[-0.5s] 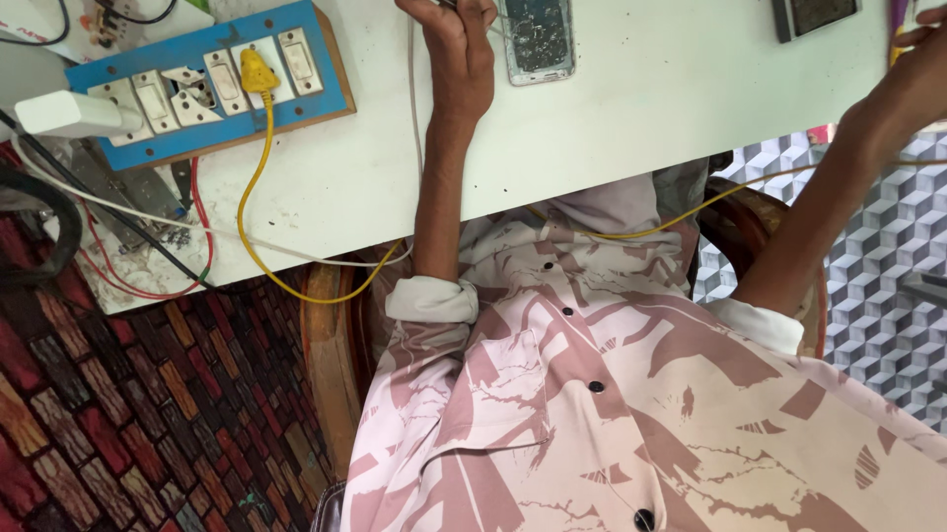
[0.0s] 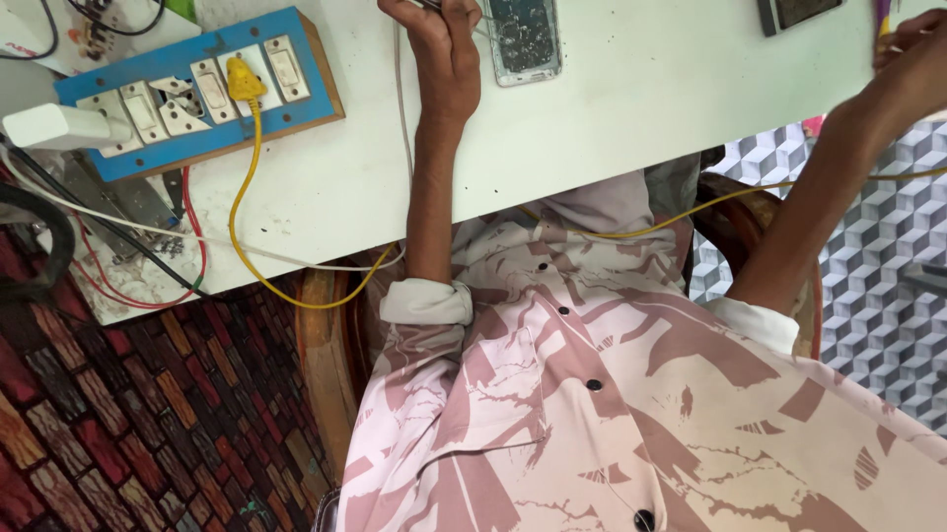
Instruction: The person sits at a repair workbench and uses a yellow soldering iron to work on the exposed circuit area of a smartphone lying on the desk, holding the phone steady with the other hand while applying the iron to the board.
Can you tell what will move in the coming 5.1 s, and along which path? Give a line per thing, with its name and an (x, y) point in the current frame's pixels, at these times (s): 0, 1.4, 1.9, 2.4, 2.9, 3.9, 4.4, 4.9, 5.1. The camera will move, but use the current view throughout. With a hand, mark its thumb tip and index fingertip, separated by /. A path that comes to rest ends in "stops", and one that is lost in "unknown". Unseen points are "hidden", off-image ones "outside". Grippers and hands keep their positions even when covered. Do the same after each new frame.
yellow soldering iron: hidden hidden hidden hidden outside (670, 41) stops
thin metal tweezers: (438, 6) (442, 7) (438, 6) (432, 10) (432, 14) (447, 20) (447, 8) (454, 2) (458, 4)
left hand: outside outside outside outside (457, 6)/outside (467, 16)/outside (475, 5)/outside (480, 2)/outside (484, 2)/outside
right hand: outside/(919, 24) outside unknown

